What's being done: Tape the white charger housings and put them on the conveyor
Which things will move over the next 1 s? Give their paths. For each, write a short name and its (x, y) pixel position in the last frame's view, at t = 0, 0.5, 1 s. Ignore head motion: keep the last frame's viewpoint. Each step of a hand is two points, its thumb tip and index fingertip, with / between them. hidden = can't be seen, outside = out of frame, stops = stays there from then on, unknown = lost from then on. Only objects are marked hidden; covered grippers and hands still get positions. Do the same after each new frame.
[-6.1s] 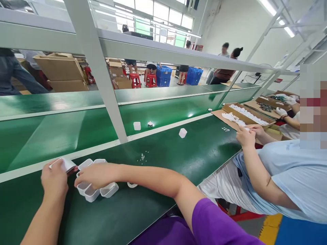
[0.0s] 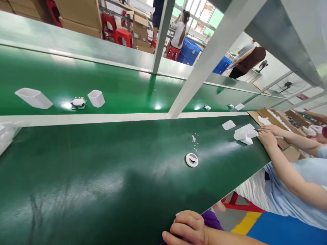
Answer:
right hand: (173, 237)/(165, 235) outside (207, 225)/(198, 220)

